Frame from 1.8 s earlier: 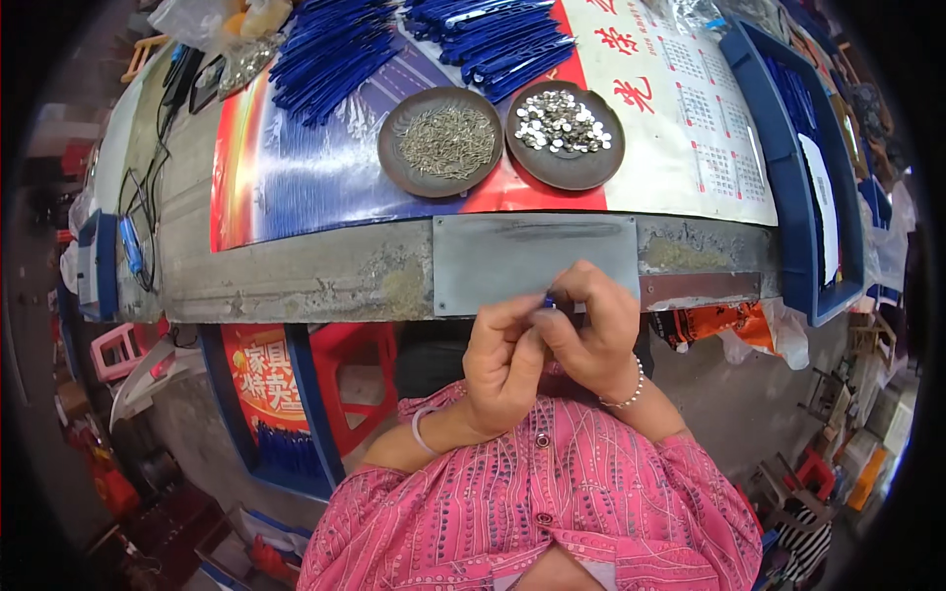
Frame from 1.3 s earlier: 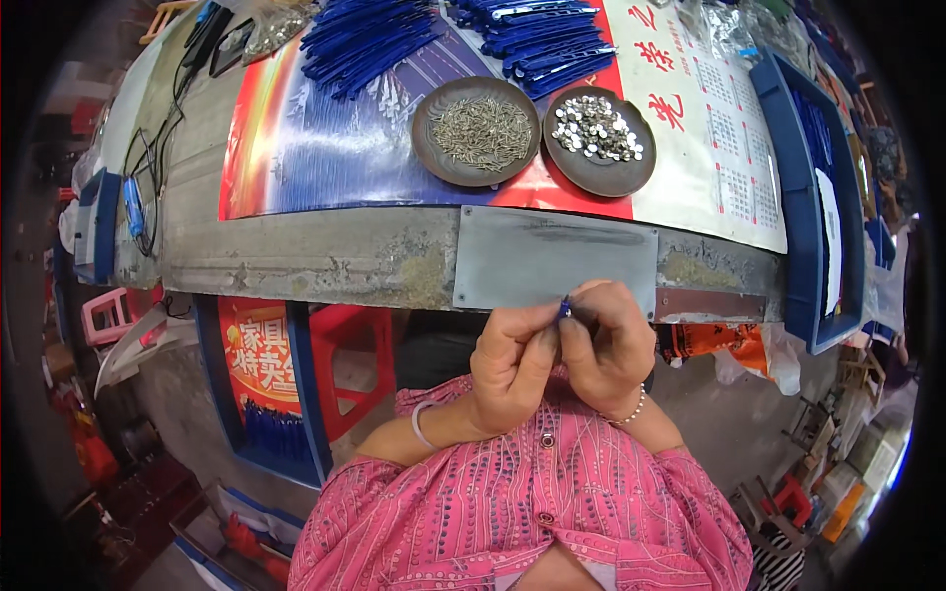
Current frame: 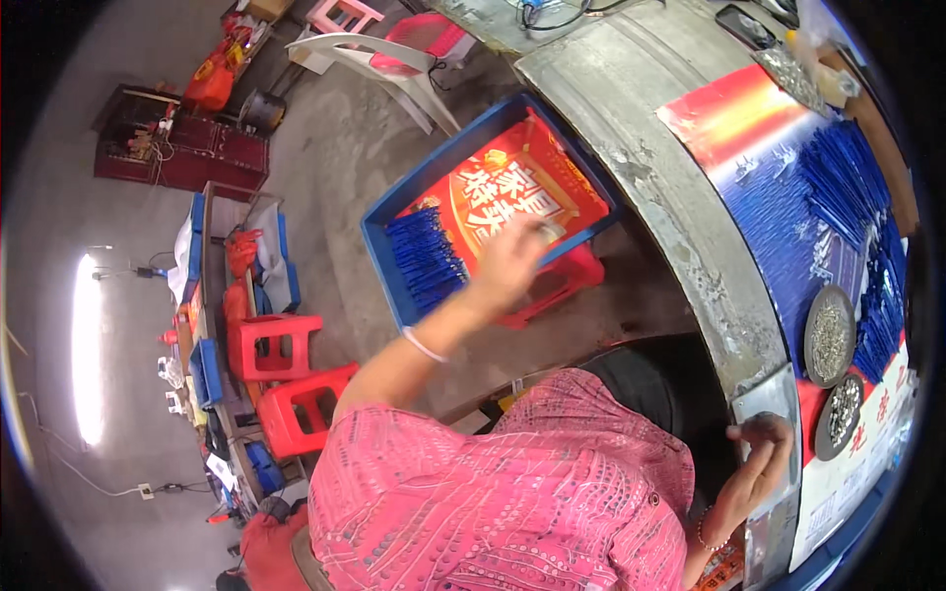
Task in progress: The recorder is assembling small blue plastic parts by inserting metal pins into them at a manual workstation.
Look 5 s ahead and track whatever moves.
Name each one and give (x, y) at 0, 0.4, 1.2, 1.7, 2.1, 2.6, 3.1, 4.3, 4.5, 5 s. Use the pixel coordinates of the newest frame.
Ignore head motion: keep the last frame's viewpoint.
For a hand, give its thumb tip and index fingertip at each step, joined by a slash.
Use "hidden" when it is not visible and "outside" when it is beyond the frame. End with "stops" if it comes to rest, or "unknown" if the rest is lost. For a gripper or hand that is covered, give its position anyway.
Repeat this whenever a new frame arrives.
blue plastic stick part: (548, 233) (417, 206) hidden hidden hidden hidden hidden hidden hidden hidden
left hand: (541, 245)/(544, 231) (417, 205)/(413, 202) (408, 207)/(416, 200) (406, 216)/(412, 205) (431, 216)/(438, 204) (400, 219)/(408, 206) (403, 214)/(410, 201) (821, 261)/(835, 260) (831, 235)/(840, 229) (826, 225)/(833, 227)
right hand: (781, 440)/(763, 424) (686, 426)/(699, 412) (659, 434)/(673, 423) (652, 435)/(665, 423) (650, 436)/(663, 423) (649, 434)/(662, 419) (651, 433)/(664, 418) (767, 499)/(771, 496) (767, 491)/(773, 491) (764, 481)/(774, 485)

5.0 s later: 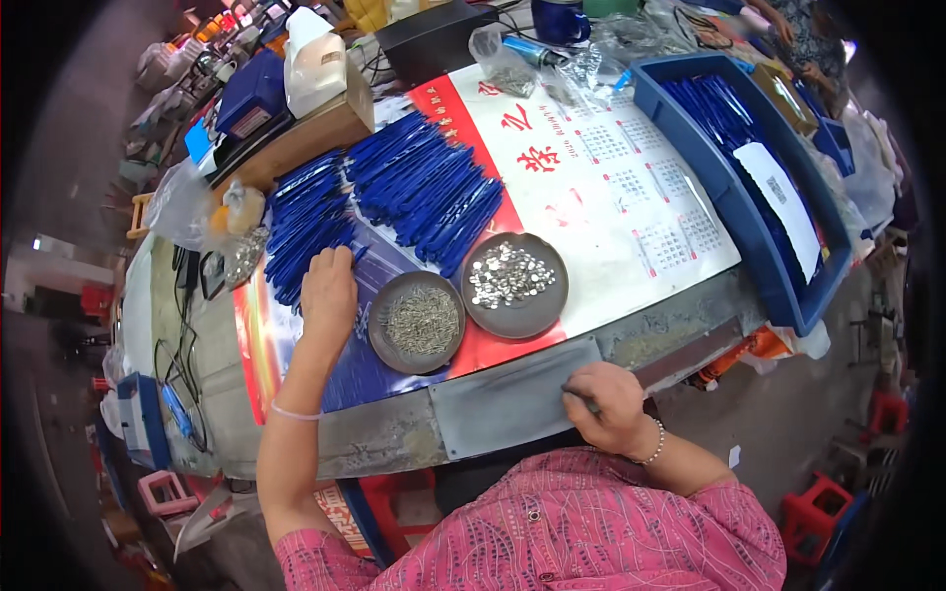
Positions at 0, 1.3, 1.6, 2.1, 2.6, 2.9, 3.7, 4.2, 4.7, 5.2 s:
blue plastic stick part: hidden (433, 459) (419, 466) (449, 470) (451, 467) (448, 467) (514, 498) (498, 474) (483, 451) (480, 454)
left hand: (346, 273)/(347, 264) (425, 449)/(426, 420) (422, 465)/(422, 447) (444, 457)/(448, 439) (444, 448)/(453, 431) (446, 449)/(453, 431) (499, 503)/(493, 496) (509, 508)/(489, 504) (475, 459)/(474, 445) (477, 463)/(476, 449)
right hand: (567, 397)/(572, 387) (494, 340)/(487, 323) (535, 257)/(534, 242) (640, 195)/(634, 187) (638, 189)/(643, 181) (614, 215)/(619, 213) (502, 499)/(498, 483) (517, 510)/(509, 501) (532, 391)/(515, 363) (538, 337)/(528, 309)

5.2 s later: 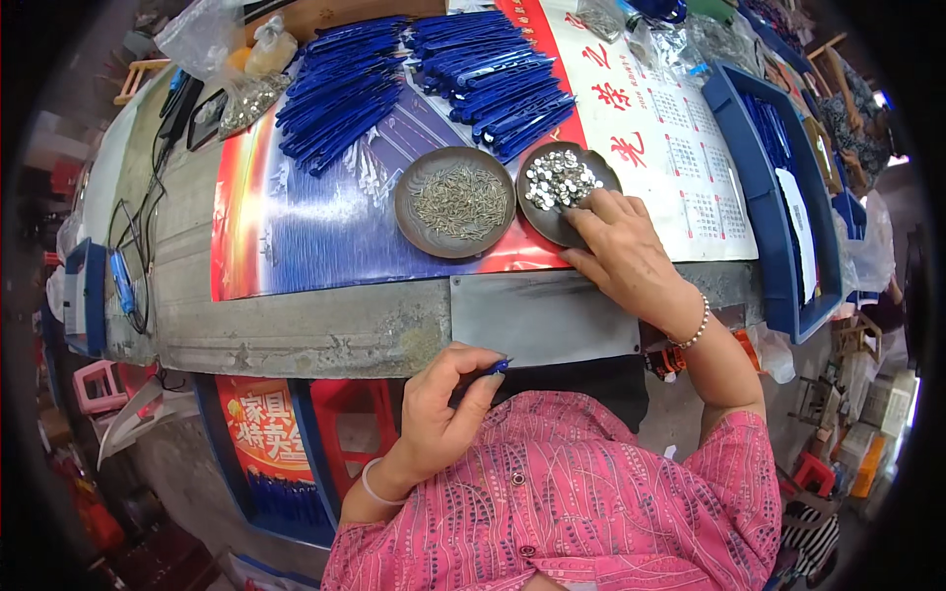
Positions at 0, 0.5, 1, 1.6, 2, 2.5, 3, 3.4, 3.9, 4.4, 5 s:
blue plastic stick part: (495, 368) (512, 337) (516, 356) (521, 371) (540, 366) (529, 373) (559, 369) (536, 352) (538, 373) (531, 283) (474, 286)
left hand: (489, 378)/(492, 361) (509, 359)/(514, 323) (512, 379)/(509, 356) (517, 395)/(512, 367) (533, 391)/(535, 372) (532, 396)/(535, 378) (546, 389)/(541, 370) (530, 389)/(523, 371) (534, 363)/(535, 340) (572, 294)/(588, 279) (511, 305)/(532, 289)
right hand: (577, 254)/(575, 222) (550, 362)/(552, 351) (529, 377)/(536, 364) (540, 382)/(550, 365) (533, 381)/(553, 368) (563, 337)/(578, 318) (570, 340)/(636, 265) (523, 376)/(554, 374) (639, 300)/(634, 316) (674, 298)/(668, 302) (666, 298)/(663, 301)

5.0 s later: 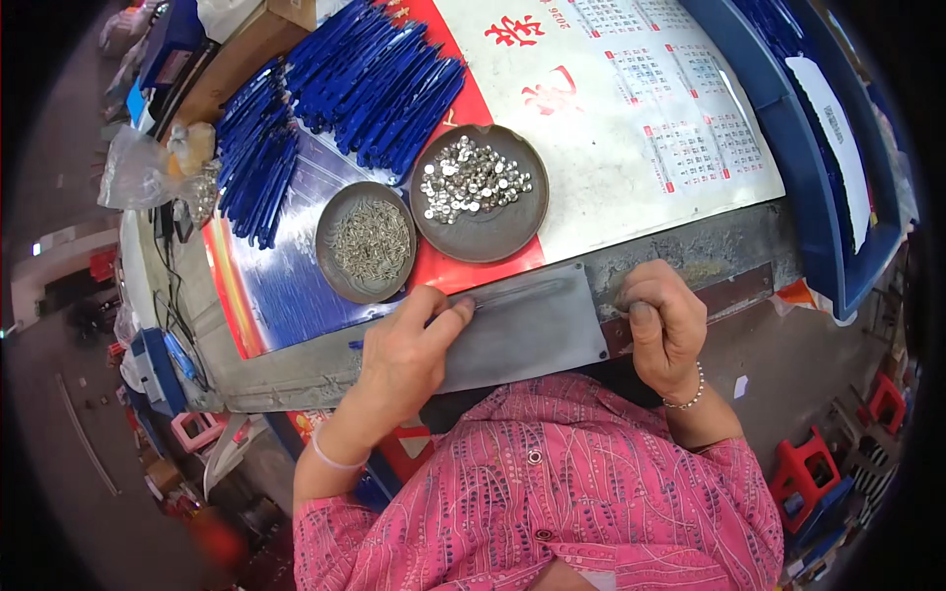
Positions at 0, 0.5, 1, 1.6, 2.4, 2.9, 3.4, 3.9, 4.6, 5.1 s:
blue plastic stick part: (402, 325) (440, 317) (435, 399) (438, 412) (468, 367) (473, 378) (454, 373) (458, 370) (454, 382) (458, 390)
left hand: (450, 330)/(467, 308) (486, 324)/(503, 300) (418, 373)/(441, 331) (423, 379)/(448, 351) (464, 392)/(458, 354) (476, 403)/(458, 375) (456, 399)/(444, 376) (460, 395)/(448, 380) (460, 404)/(441, 384) (461, 414)/(440, 386)
right hand: (627, 299)/(629, 298) (623, 293)/(624, 298) (512, 386)/(512, 373) (489, 397)/(494, 387) (465, 379)/(477, 370) (454, 387)/(477, 382) (439, 380)/(463, 374) (454, 373)/(461, 368) (452, 386)/(454, 385) (439, 398)/(459, 389)

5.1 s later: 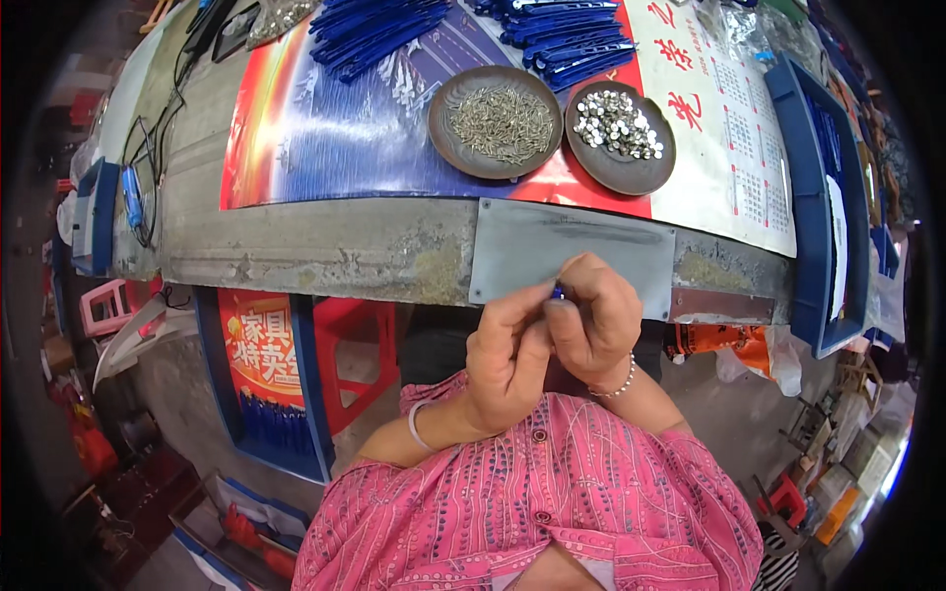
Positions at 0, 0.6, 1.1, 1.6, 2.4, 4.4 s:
blue plastic stick part: (557, 294) (543, 297) (358, 372) (288, 397) hidden hidden
left hand: (538, 328)/(535, 286) (525, 326)/(524, 298) (528, 323)/(520, 295) (295, 401)/(290, 396) (298, 419)/(296, 415) outside
right hand: (538, 296)/(559, 293) (541, 305)/(550, 301) (584, 263)/(590, 238) (493, 305)/(474, 286) (453, 371)/(453, 349) (493, 359)/(493, 359)

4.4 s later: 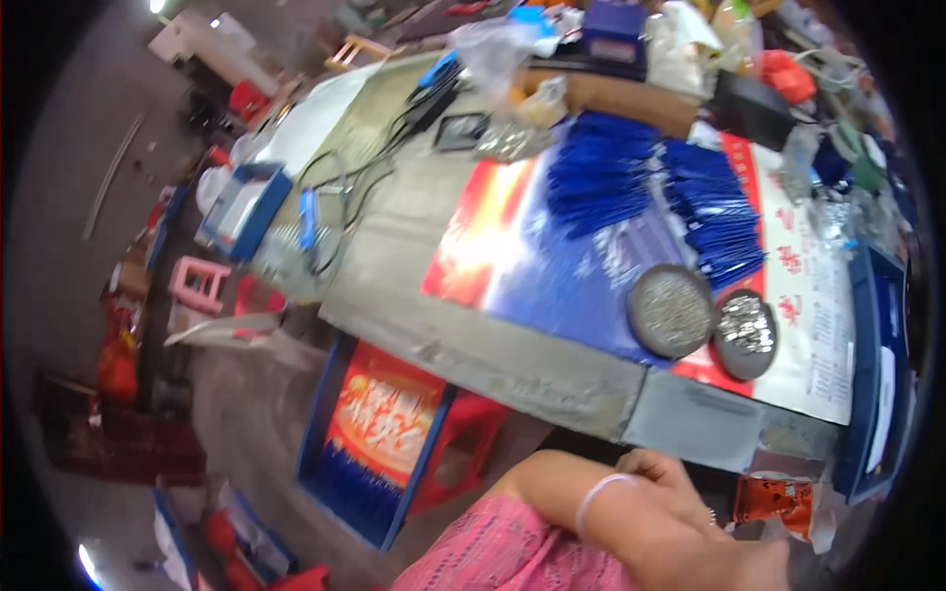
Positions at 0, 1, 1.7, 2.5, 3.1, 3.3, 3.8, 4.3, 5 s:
blue plastic stick part: hidden hidden (621, 384) (650, 428) (673, 490) (672, 499) (668, 502) (669, 498) (671, 493)
right hand: (623, 484)/(621, 484) (609, 510)/(614, 498) (688, 324)/(693, 314) (708, 325)/(718, 322) (693, 474)/(701, 462) (691, 481)/(691, 470) (675, 494)/(680, 480) (678, 510)/(682, 502) (690, 466)/(691, 463)

